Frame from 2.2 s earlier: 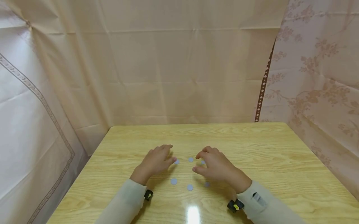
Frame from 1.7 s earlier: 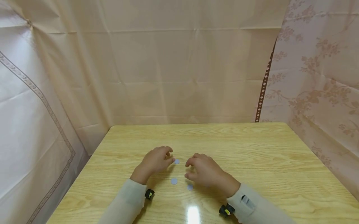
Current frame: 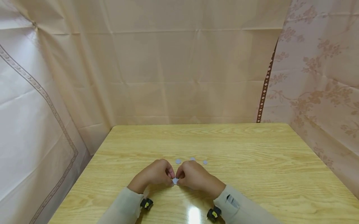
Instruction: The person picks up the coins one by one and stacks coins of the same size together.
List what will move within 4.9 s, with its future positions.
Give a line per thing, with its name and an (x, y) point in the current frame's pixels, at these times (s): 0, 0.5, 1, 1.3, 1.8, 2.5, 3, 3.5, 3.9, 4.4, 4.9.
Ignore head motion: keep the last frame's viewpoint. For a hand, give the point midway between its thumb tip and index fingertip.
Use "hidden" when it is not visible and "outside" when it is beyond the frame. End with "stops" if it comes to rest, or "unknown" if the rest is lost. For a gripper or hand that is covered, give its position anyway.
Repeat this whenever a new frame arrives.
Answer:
large silver coin: (175, 181) (176, 181) (176, 181) (177, 180) (182, 181) (189, 187) (190, 188) (192, 192) stops
medium silver coin: (192, 187) (192, 187) (192, 187) (192, 187) (192, 187) (191, 180) (191, 176) stops
left hand: (173, 182) (174, 182) (174, 182) (175, 182) (181, 183) (186, 189) (187, 190) (190, 194) (190, 195) (190, 194) (189, 192)
right hand: (177, 182) (178, 182) (178, 182) (179, 181) (184, 181) (190, 187) (192, 189) (194, 193) stops

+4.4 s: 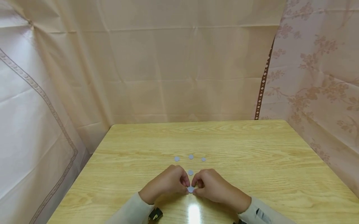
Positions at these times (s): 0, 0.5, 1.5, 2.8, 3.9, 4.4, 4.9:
left hand: (188, 191) (187, 189) (187, 188) (181, 170) (178, 157) (177, 159) (175, 161)

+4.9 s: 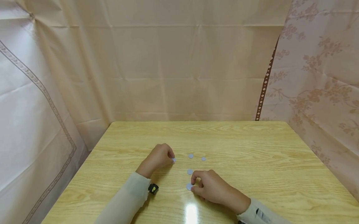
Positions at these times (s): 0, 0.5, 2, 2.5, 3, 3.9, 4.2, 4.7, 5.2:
large silver coin: (174, 160) (174, 159) (180, 160) (183, 165) (186, 170) (189, 182) (189, 183) stops
left hand: (175, 161) (174, 161) (181, 162) (183, 167) (185, 172) (189, 183) (189, 185) (189, 186) (184, 186)

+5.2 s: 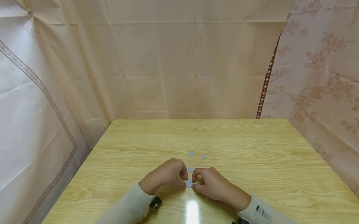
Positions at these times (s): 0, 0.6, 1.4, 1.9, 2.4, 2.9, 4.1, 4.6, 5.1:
large silver coin: (189, 184) (190, 184) (190, 184) (191, 183) (191, 183) (183, 180) (176, 178) stops
left hand: (185, 184) (186, 184) (187, 184) (191, 186) (188, 184) (181, 181) (174, 178) (174, 178) (173, 174)
right hand: (193, 186) (193, 186) (194, 186) (194, 186) (194, 186) (196, 184) (201, 172) (196, 170) (191, 170)

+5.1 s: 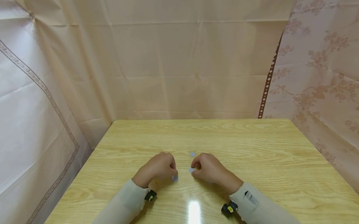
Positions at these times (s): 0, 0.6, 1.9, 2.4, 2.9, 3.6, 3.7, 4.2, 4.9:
medium silver coin: (191, 170) (193, 172) (195, 183) stops
left hand: (174, 175) (173, 173) (173, 173) (179, 170) (182, 163) (189, 155) stops
right hand: (193, 170) (194, 172) (196, 184) stops

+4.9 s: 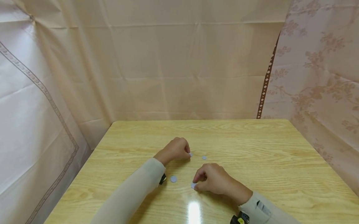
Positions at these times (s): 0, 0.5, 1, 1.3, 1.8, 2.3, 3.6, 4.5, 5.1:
medium silver coin: (190, 154) (189, 153) (189, 152) (187, 154) (186, 155) (183, 157) (189, 173) (190, 180) (190, 183)
left hand: (190, 155) (188, 155) (188, 154) (186, 155) (185, 157) (183, 159) (187, 173) (189, 182) (188, 184)

